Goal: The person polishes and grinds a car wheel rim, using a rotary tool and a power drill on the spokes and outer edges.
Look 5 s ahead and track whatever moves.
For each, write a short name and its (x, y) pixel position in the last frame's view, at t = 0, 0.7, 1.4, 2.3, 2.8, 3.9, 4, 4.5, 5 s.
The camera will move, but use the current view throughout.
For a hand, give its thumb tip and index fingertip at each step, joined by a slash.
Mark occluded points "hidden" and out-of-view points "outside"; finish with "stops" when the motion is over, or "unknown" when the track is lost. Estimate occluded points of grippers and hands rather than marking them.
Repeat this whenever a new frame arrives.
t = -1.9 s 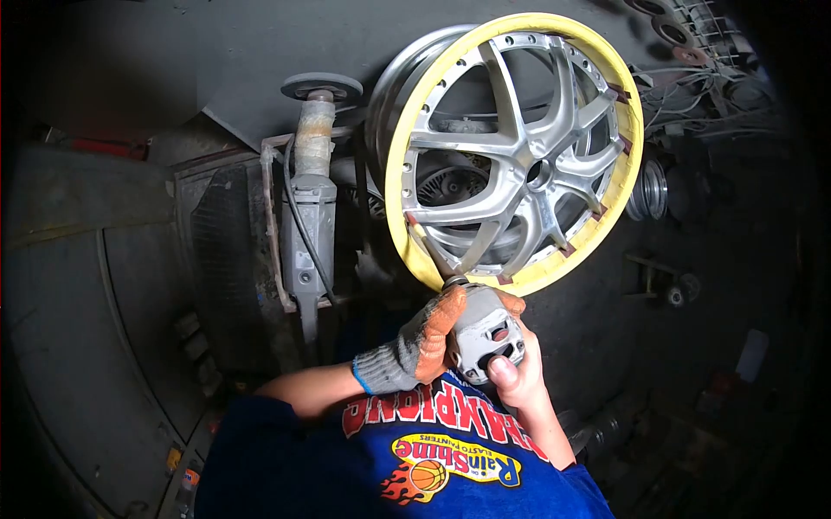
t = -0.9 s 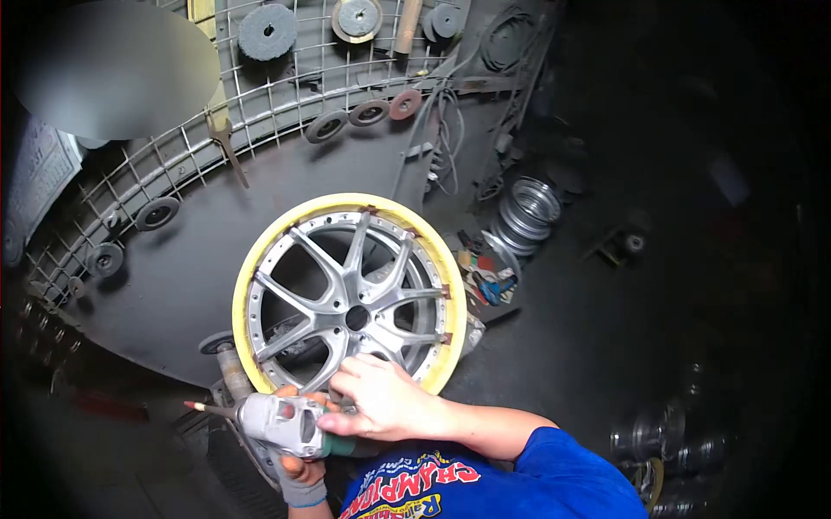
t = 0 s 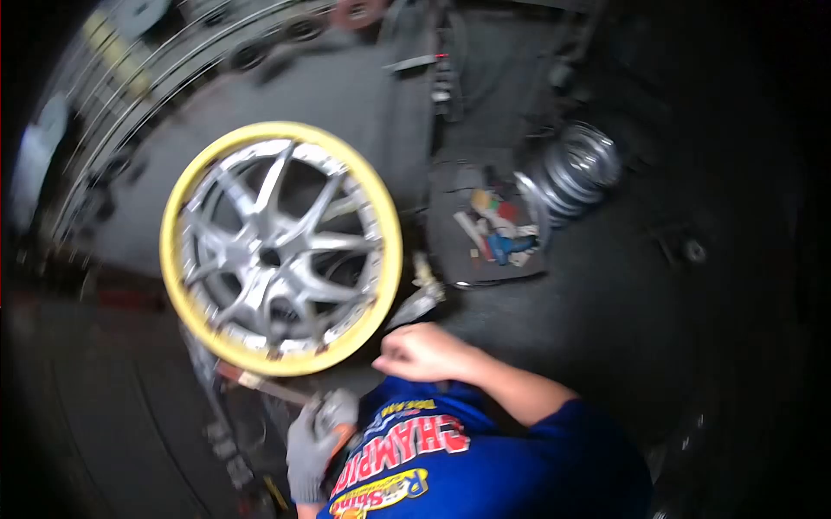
green and silver angle grinder with long sanding tip: (336, 413) (443, 478) (420, 518) outside outside outside outside outside (562, 461)
left hand: (346, 425)/(325, 396) (462, 497)/(433, 470) outside/(420, 515) outside outside outside outside outside outside
right hand: (379, 366)/(396, 359) (431, 454)/(425, 439) (478, 515)/(444, 518) outside outside (525, 516)/outside (523, 518)/outside (539, 510)/(516, 513) (537, 480)/(522, 477)

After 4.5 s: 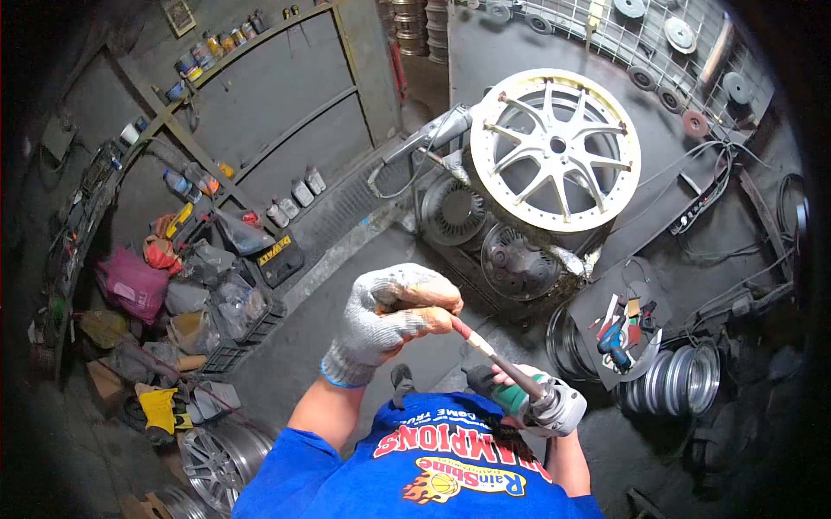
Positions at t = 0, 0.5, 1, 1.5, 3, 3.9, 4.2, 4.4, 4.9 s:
green and silver angle grinder with long sanding tip: (548, 405) (577, 395) (559, 295) (523, 201) (523, 123) (534, 135) stops
left hand: (438, 323)/(449, 294) (433, 229)/(443, 218) (460, 200)/(463, 191) (428, 121)/(441, 142) (504, 116)/(515, 124) (533, 120)/(538, 141) stops
right hand: (501, 423)/(504, 387) (542, 391)/(542, 372) (521, 351)/(518, 311) (478, 233)/(496, 196) (529, 119)/(515, 135) (556, 136)/(520, 143) stops

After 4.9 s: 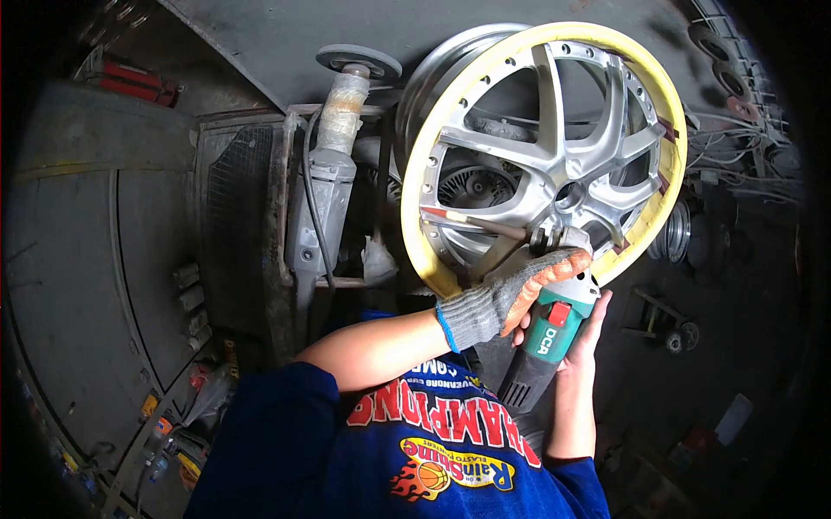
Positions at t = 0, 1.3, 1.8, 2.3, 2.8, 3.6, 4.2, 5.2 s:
left hand: (570, 262)/(573, 284) (570, 262)/(578, 268) (572, 259)/(586, 264) (570, 255)/(581, 274) (571, 253)/(585, 259) (565, 258)/(579, 256) (559, 268)/(576, 260) (568, 272)/(576, 275)
right hand: (614, 291)/(538, 282) (617, 289)/(536, 285) (618, 291)/(532, 285) (619, 291)/(538, 287) (622, 294)/(534, 290) (621, 293)/(529, 289) (617, 298)/(528, 292) (614, 310)/(532, 297)

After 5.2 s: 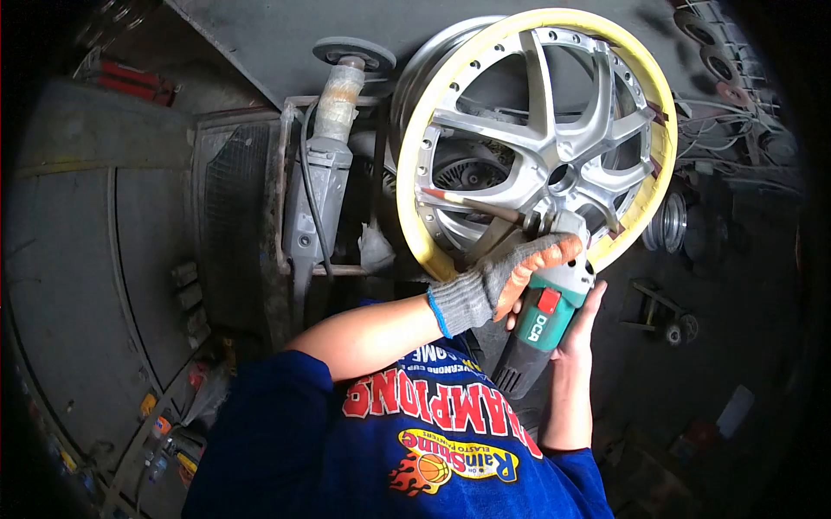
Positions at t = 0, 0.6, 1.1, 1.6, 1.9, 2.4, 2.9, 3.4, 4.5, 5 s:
green and silver angle grinder with long sanding tip: (564, 266) (503, 333) (464, 334) (459, 332) (457, 328) (465, 330) (457, 328) (459, 331) (458, 340) (452, 343)
left hand: (562, 247)/(571, 252) (449, 337)/(534, 320) (416, 319)/(505, 314) (410, 321)/(501, 321) (404, 318)/(498, 322) (415, 316)/(503, 319) (407, 313)/(498, 318) (408, 313)/(499, 319) (408, 328)/(496, 328) (406, 331)/(495, 334)
right hand: (611, 286)/(528, 277) (527, 398)/(497, 316) (470, 394)/(463, 319) (472, 386)/(448, 329) (466, 386)/(444, 339) (475, 387)/(451, 338) (466, 386)/(448, 331) (466, 388)/(446, 335) (462, 398)/(447, 343) (458, 403)/(448, 337)

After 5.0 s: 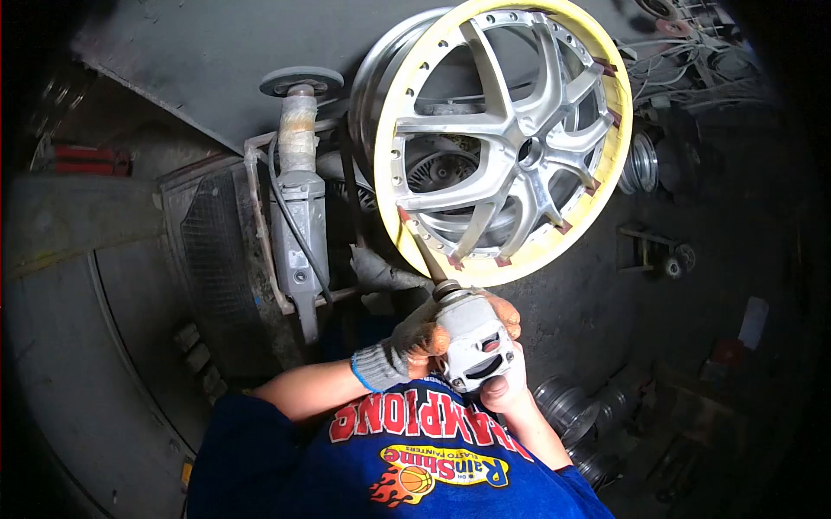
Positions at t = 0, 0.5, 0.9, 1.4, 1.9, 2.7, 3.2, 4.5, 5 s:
green and silver angle grinder with long sanding tip: (471, 336) (478, 336) (479, 333) (469, 330) (475, 326) (480, 317) (482, 315) (480, 328) (476, 334)
left hand: (429, 337)/(508, 316) (433, 346)/(509, 316) (429, 337)/(506, 317) (423, 330)/(503, 307) (426, 323)/(505, 302) (437, 312)/(508, 294) (443, 309)/(505, 291) (438, 327)/(507, 305) (431, 335)/(501, 310)
right hand: (493, 389)/(464, 331) (495, 392)/(466, 336) (497, 386)/(466, 328) (491, 381)/(462, 338) (499, 375)/(467, 335) (510, 362)/(466, 324) (512, 361)/(467, 322) (509, 378)/(469, 339) (499, 385)/(466, 342)

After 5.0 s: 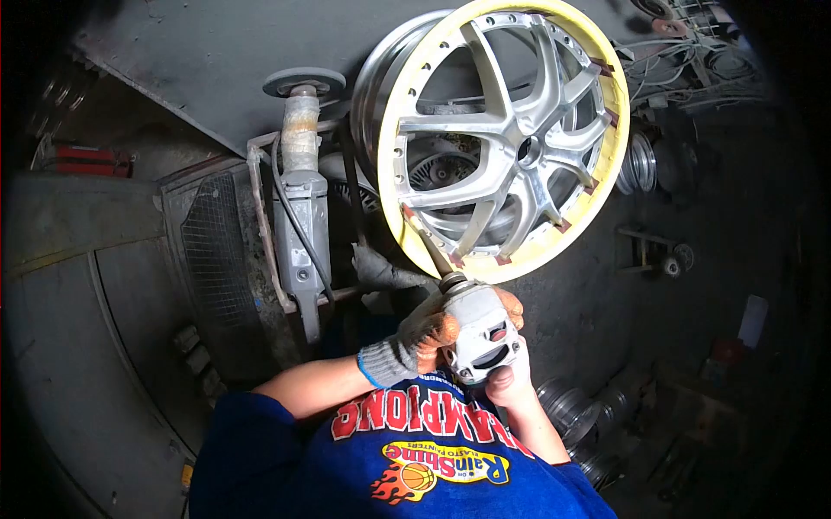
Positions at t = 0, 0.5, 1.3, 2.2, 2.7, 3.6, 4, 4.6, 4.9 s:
green and silver angle grinder with long sanding tip: (479, 328) (485, 329) (476, 336) (482, 328) (479, 322) (470, 318) (472, 318) (463, 319) (463, 320)
left hand: (436, 327)/(502, 305) (444, 328)/(508, 307) (440, 346)/(502, 308) (449, 336)/(501, 295) (436, 321)/(506, 301) (422, 315)/(499, 291) (422, 319)/(501, 293) (413, 310)/(506, 293) (417, 312)/(504, 294)
right hand: (502, 377)/(469, 337) (512, 375)/(469, 330) (490, 388)/(467, 323) (503, 378)/(472, 311) (505, 373)/(465, 320) (492, 369)/(467, 331) (492, 366)/(464, 329) (480, 368)/(462, 327) (480, 369)/(459, 329)

